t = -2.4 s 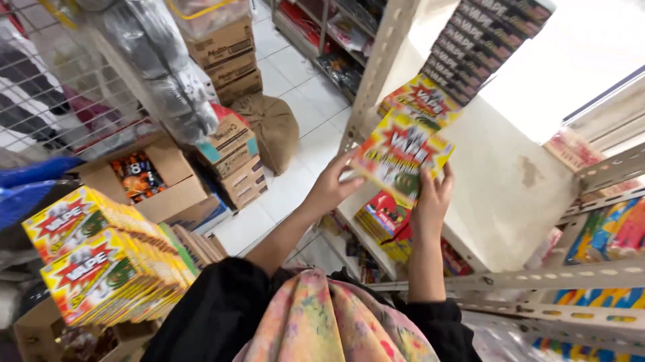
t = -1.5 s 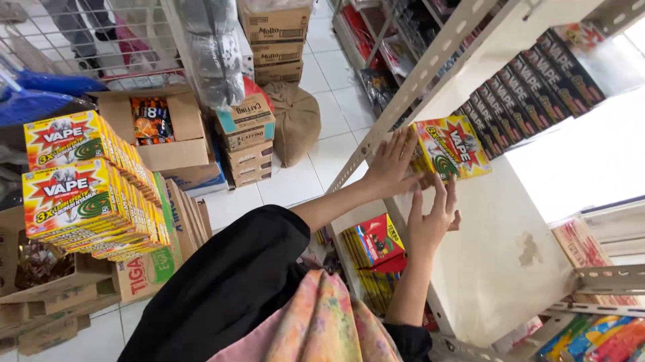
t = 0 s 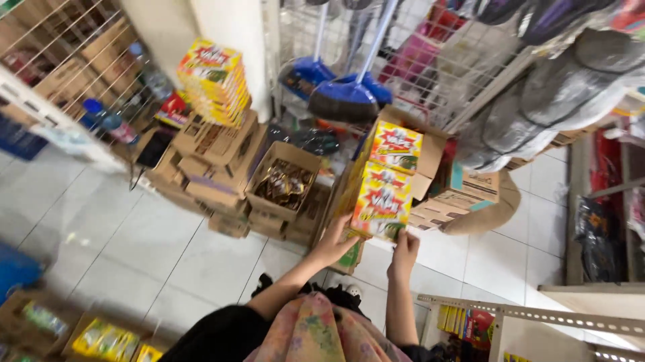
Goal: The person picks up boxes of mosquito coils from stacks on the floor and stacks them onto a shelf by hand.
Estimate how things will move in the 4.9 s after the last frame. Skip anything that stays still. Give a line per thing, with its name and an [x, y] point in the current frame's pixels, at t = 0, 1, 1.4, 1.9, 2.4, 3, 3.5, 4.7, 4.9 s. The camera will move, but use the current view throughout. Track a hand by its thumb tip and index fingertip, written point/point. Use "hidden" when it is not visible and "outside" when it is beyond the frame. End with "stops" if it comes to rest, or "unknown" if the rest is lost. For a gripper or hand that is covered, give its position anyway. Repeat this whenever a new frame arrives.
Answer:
yellow VAPE mosquito coil boxes: [383, 201] [369, 234] [355, 241] [368, 241] [380, 256] [467, 294] outside outside outside
left hand: [357, 236]/[351, 213] [343, 247]/[348, 223] [332, 250]/[338, 227] [341, 253]/[349, 233] [353, 264]/[361, 248] [434, 288]/[436, 276] outside outside outside
right hand: [403, 229]/[402, 231] [353, 238]/[371, 216] [396, 263]/[416, 248] [359, 249]/[374, 223] [392, 276]/[391, 268] [463, 331]/[463, 322] outside outside outside

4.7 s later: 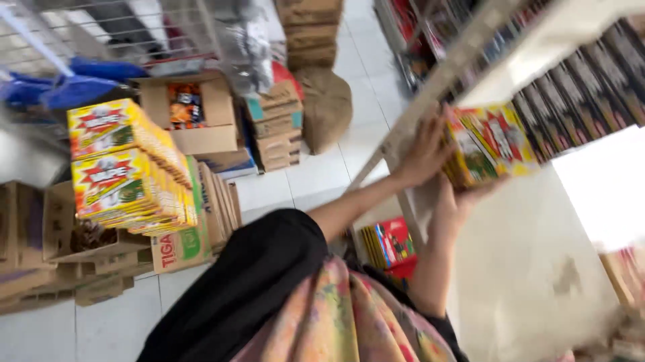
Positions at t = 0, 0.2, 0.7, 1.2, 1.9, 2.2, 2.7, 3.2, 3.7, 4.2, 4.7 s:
yellow VAPE mosquito coil boxes: [491, 144] [475, 163] hidden hidden hidden hidden hidden [485, 133] [485, 133] [485, 133] hidden
yellow VAPE mosquito coil boxes: [108, 181] [108, 181] [108, 181] [108, 181] [108, 153] [124, 152] [139, 185] [182, 176] [311, 195] [551, 153] [520, 128]
left hand: [455, 150]/[441, 115] [434, 196]/[429, 156] [169, 252]/[158, 241] [76, 218]/[74, 200] [116, 191]/[120, 176] [119, 185]/[126, 172] [124, 200]/[135, 194] [175, 211]/[182, 183] [280, 209]/[297, 187] [460, 166]/[477, 135] [468, 148]/[458, 98]
right hand: [443, 181]/[507, 177] [437, 193]/[498, 192] [292, 176]/[311, 147] [166, 205]/[170, 177] [129, 193]/[143, 166] [169, 173]/[182, 154] [183, 203]/[189, 192] [168, 205]/[177, 168] [286, 234]/[311, 203] [480, 189]/[512, 181] [476, 158]/[535, 146]

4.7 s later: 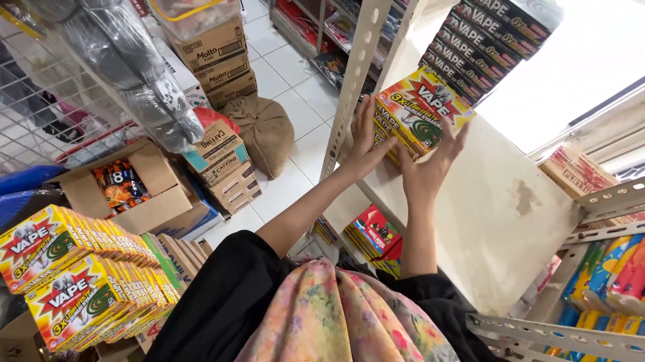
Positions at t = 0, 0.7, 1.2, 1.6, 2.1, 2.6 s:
yellow VAPE mosquito coil boxes: [425, 109] [423, 110] [395, 135] hidden hidden hidden
yellow VAPE mosquito coil boxes: [76, 302] [76, 302] [76, 302] [76, 302] [104, 285] [93, 290]
left hand: [394, 137]/[369, 97] [388, 141]/[367, 101] [246, 237]/[208, 198] [122, 309]/[77, 306] [129, 318]/[111, 305] [103, 312]/[105, 312]
right hand: [402, 145]/[442, 120] [407, 152]/[462, 129] [329, 174]/[347, 148] [176, 273]/[175, 246] [172, 277]/[179, 249] [166, 270]/[171, 269]

